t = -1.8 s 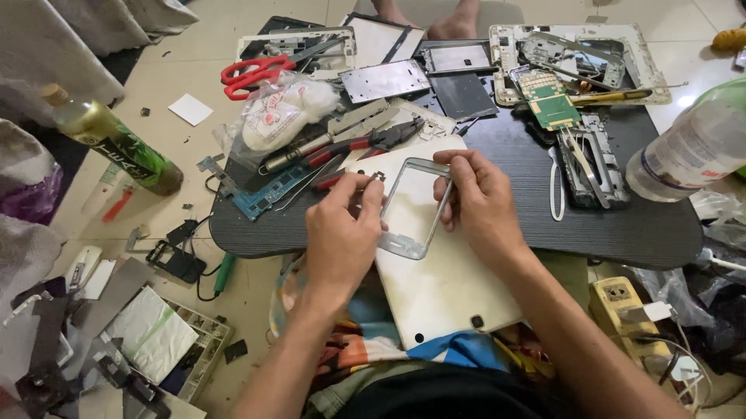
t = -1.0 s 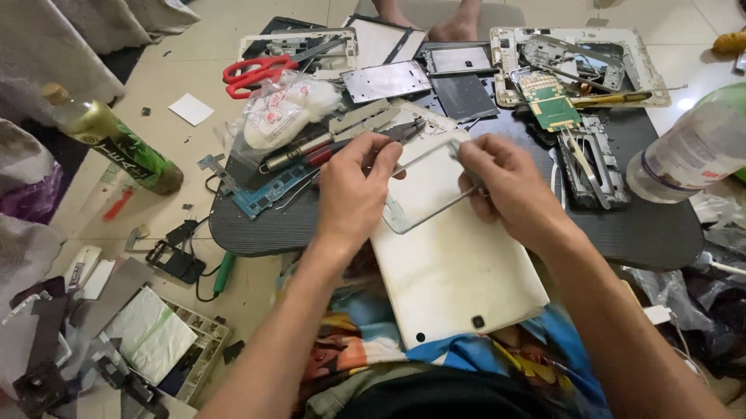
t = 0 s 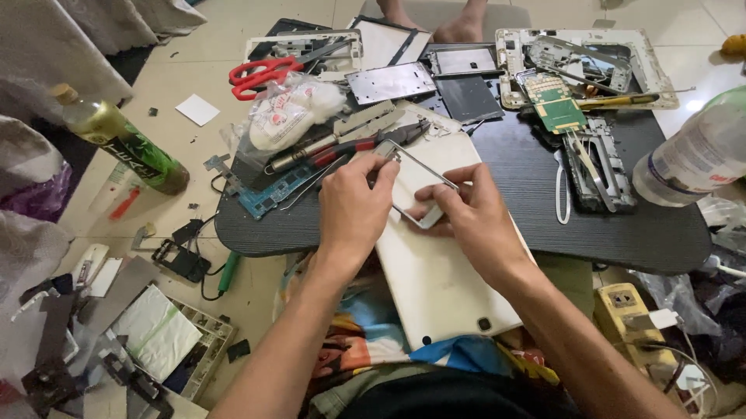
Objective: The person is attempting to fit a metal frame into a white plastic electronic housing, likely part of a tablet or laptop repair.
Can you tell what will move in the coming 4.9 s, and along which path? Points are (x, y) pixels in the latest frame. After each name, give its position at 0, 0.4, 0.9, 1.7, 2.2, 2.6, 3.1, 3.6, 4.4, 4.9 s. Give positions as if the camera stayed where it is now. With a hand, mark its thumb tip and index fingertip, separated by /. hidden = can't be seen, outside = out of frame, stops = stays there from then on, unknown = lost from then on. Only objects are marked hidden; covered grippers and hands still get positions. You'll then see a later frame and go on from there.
left hand: (392, 162)/(393, 167) (395, 160)/(391, 164) (399, 160)/(393, 165) (402, 161)/(396, 165) (403, 162)/(397, 166) (401, 160)/(397, 165) (400, 159)/(396, 166) (404, 162)/(398, 167) (403, 158)/(399, 166) (407, 164)/(399, 170)
right hand: (440, 188)/(448, 175) (395, 233)/(439, 186) (397, 227)/(437, 192) stops

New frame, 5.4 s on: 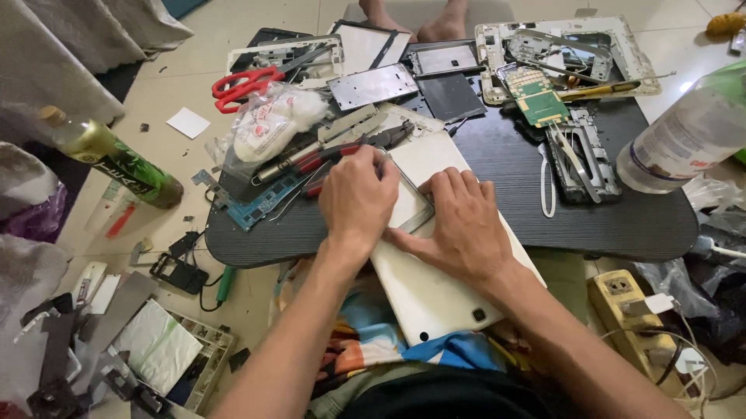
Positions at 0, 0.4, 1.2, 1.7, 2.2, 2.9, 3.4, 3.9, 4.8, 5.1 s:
left hand: (385, 161)/(382, 167) (382, 159)/(380, 165) (385, 160)/(381, 167) (388, 164)/(385, 172) (392, 167)/(389, 174) (394, 168)/(389, 175) (395, 167)/(389, 173) (392, 168)/(389, 177) stops

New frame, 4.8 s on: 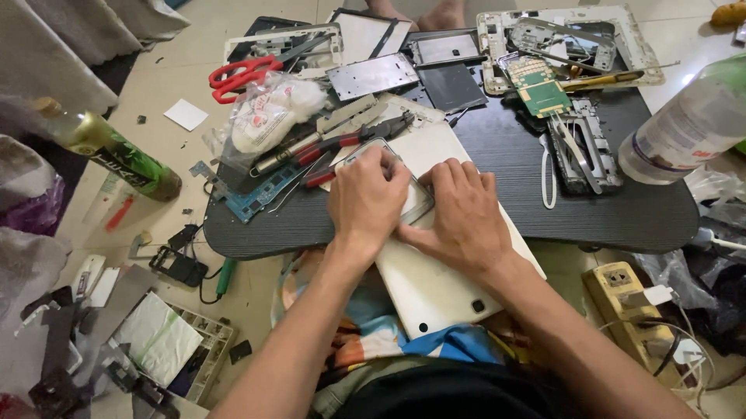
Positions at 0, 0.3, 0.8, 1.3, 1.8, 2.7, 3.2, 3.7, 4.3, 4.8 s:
left hand: (396, 165)/(392, 170) (393, 163)/(391, 171) (395, 165)/(394, 176) (397, 168)/(395, 178) (402, 173)/(400, 183) (396, 167)/(394, 176) (394, 166)/(394, 175) (403, 171)/(399, 177) (398, 168)/(394, 176) (402, 172)/(396, 183)
right hand: (386, 223)/(426, 183) (387, 221)/(425, 184) (388, 222)/(426, 183) (389, 223)/(427, 183) (393, 221)/(425, 181) (405, 213)/(425, 184) (392, 224)/(429, 186) stops

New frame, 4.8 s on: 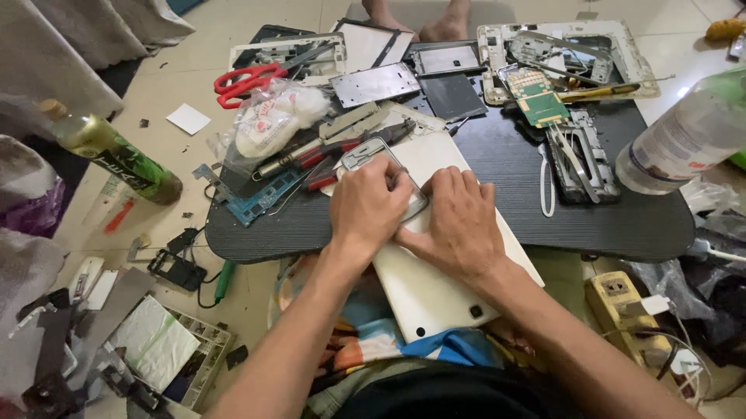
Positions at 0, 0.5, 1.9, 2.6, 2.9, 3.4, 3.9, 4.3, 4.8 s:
right hand: (388, 225)/(428, 193) (392, 223)/(427, 193) (393, 223)/(424, 192) (398, 222)/(426, 191) stops

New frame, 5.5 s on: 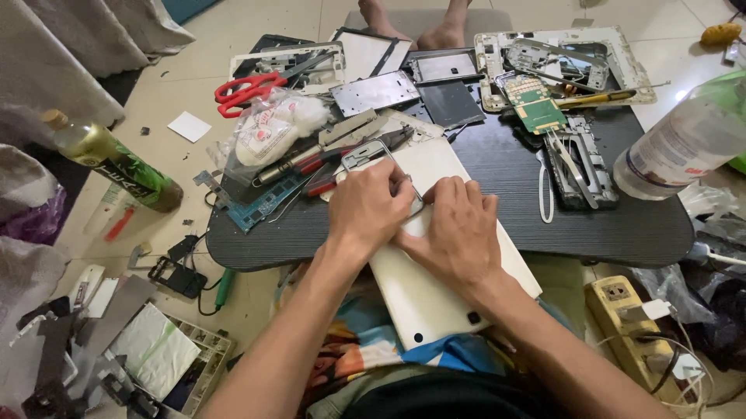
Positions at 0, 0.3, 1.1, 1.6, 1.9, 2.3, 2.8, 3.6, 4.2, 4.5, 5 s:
silver metal phone frame: (384, 184) (384, 184) (383, 184) (383, 183) (388, 184) (397, 186) (406, 183) (408, 185) (407, 185) (402, 185) (401, 193)
white plastic tablet housing: (429, 241) (429, 241) (429, 241) (427, 240) (431, 240) (442, 240) stops
small dark razor blade: hidden hidden (380, 178) (385, 185) (381, 176) (355, 176) (339, 177) (355, 186) (355, 186) hidden hidden
left hand: (407, 187)/(401, 191) (392, 176)/(390, 179) (386, 185)/(381, 190) (388, 194)/(383, 196) (379, 183)/(378, 186) (354, 180)/(363, 188) (336, 184)/(346, 198) (356, 187)/(354, 198) (356, 183)/(356, 197) (341, 176)/(350, 187) (341, 170)/(346, 176)
right hand: (398, 224)/(428, 200) (388, 223)/(429, 199) (376, 220)/(423, 191) (377, 216)/(421, 188) (379, 214)/(427, 188) (383, 210)/(431, 170) (403, 205)/(420, 154) (405, 207)/(417, 156) (403, 208)/(417, 157) (387, 199)/(428, 166) (404, 174)/(393, 139)

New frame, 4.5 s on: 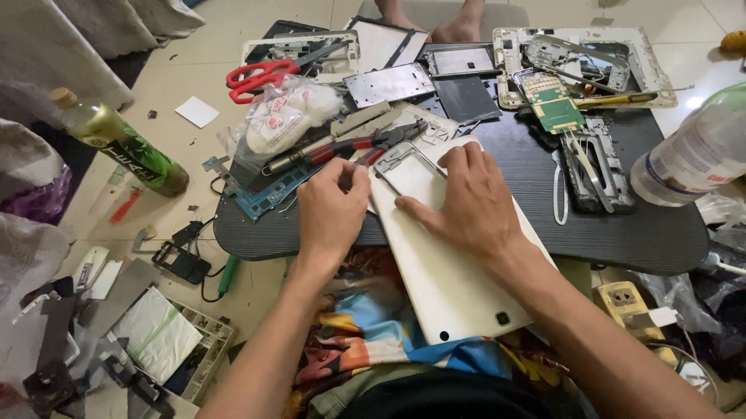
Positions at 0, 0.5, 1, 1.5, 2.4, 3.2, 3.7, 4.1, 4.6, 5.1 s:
silver metal phone frame: (417, 182) (415, 190) (383, 213) (379, 209) (380, 209) (379, 209) (382, 224) (380, 217) stops
small dark razor blade: hidden hidden hidden hidden hidden hidden (386, 155) (387, 187) (392, 183) (391, 182)
left hand: (357, 170)/(364, 181) (357, 163)/(361, 170) (359, 146)/(370, 161) (397, 178)/(397, 192) (403, 178)/(400, 190) (405, 180)/(398, 190) (384, 165)/(391, 179) (394, 187)/(393, 200) stops
right hand: (401, 195)/(444, 163) (419, 171)/(409, 135) (416, 195)/(431, 184) (427, 196)/(429, 194) (428, 195)/(430, 195) (428, 195)/(428, 195) (385, 226)/(414, 175) (391, 221)/(416, 181) (398, 216)/(421, 192) (401, 216)/(421, 193)

